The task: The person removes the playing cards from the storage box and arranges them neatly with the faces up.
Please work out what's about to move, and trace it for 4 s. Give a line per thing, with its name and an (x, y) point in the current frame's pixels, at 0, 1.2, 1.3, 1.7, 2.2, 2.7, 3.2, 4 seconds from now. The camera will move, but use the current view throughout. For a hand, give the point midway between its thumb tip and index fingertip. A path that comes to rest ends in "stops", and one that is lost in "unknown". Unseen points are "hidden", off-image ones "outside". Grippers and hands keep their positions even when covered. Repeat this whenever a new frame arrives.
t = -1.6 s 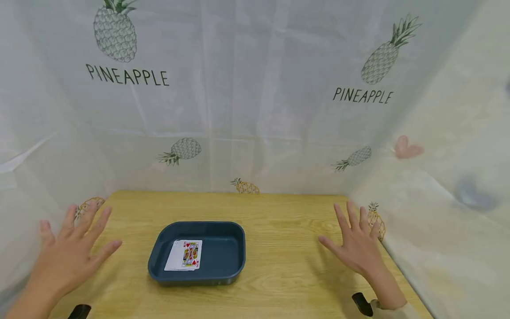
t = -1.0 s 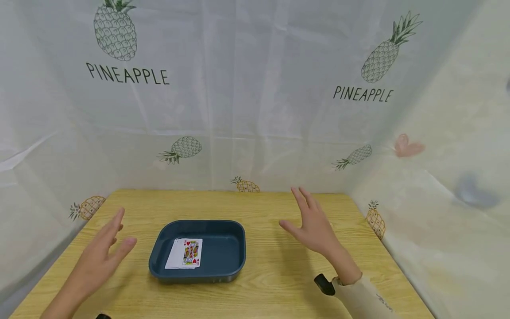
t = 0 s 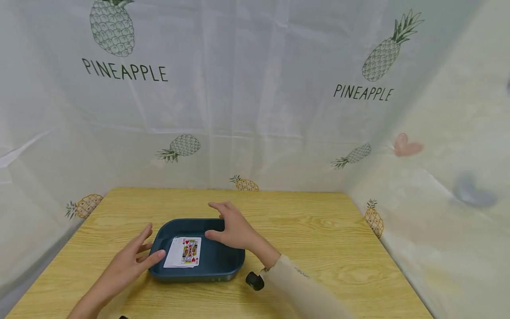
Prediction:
king of hearts playing card: (190, 251) (190, 251) (190, 250) (189, 250) (189, 250) (191, 248) (193, 246) (245, 222)
left hand: (154, 240) (157, 252) stops
right hand: (205, 221) (185, 247) (185, 249) (183, 254) (184, 255) (187, 253) (191, 249) (243, 226)

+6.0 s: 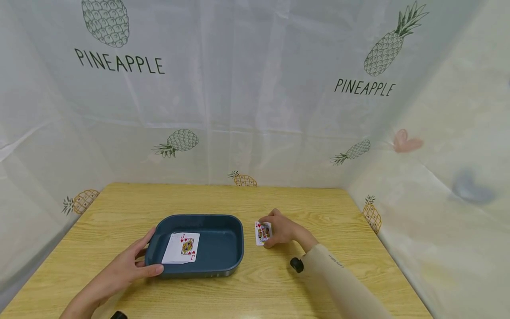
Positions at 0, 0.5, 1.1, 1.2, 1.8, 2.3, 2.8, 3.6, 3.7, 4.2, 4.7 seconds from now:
jack of hearts playing card: (187, 247) (187, 247) (187, 247) (187, 247) (187, 247) (187, 247) (188, 248) (192, 246) (194, 244) (208, 232) (251, 217)
right hand: (263, 237) (261, 235) (244, 214) (235, 216) (192, 236) (183, 248) (184, 251) (188, 250) (190, 249) (206, 235) (250, 221)

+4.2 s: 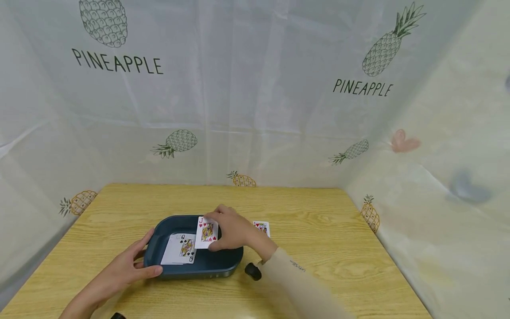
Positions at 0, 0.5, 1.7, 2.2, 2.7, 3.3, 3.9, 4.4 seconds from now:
jack of hearts playing card: (207, 232) (250, 218) (283, 233) stops
right hand: (205, 236) (249, 221) (284, 236) (283, 237) (280, 228) (225, 224) (185, 247) (182, 253)

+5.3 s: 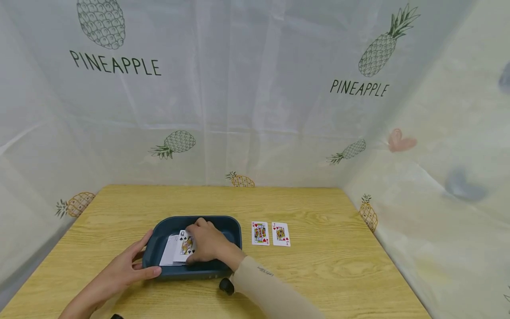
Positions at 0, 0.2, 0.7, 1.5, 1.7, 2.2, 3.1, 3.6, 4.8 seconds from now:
queen of spades playing card: (186, 246) (189, 243) (226, 224) (298, 228) (301, 231) (301, 234) stops
right hand: (183, 250) (187, 247) (225, 228) (300, 231) (303, 235) (303, 240) (275, 218) (200, 234) (176, 253)

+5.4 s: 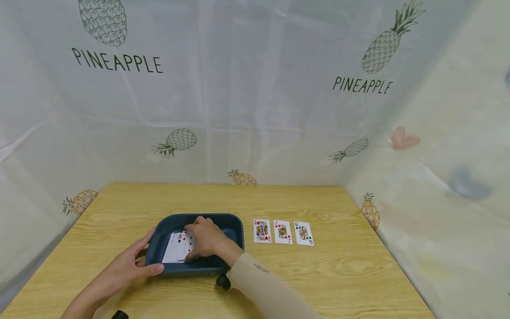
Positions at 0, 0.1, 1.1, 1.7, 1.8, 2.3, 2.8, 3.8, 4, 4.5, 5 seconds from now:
low diamonds playing card: (186, 245) (186, 244) (231, 219) (292, 213) (300, 216) (321, 223) (323, 233) stops
right hand: (182, 247) (183, 247) (225, 221) (290, 216) (298, 218) (321, 226) (323, 238) (315, 227) (293, 219) (230, 218) (190, 235)

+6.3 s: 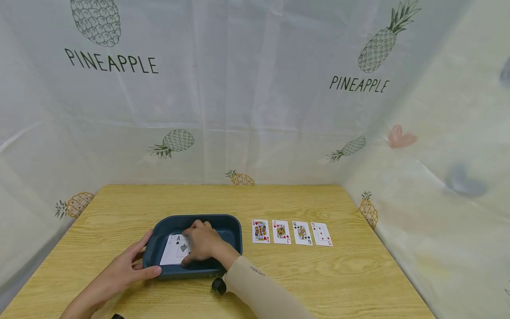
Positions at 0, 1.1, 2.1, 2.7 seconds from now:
ace of spades playing card: (182, 248) (191, 247) (259, 215) (328, 226)
right hand: (179, 252) (188, 251) (261, 220) (330, 230)

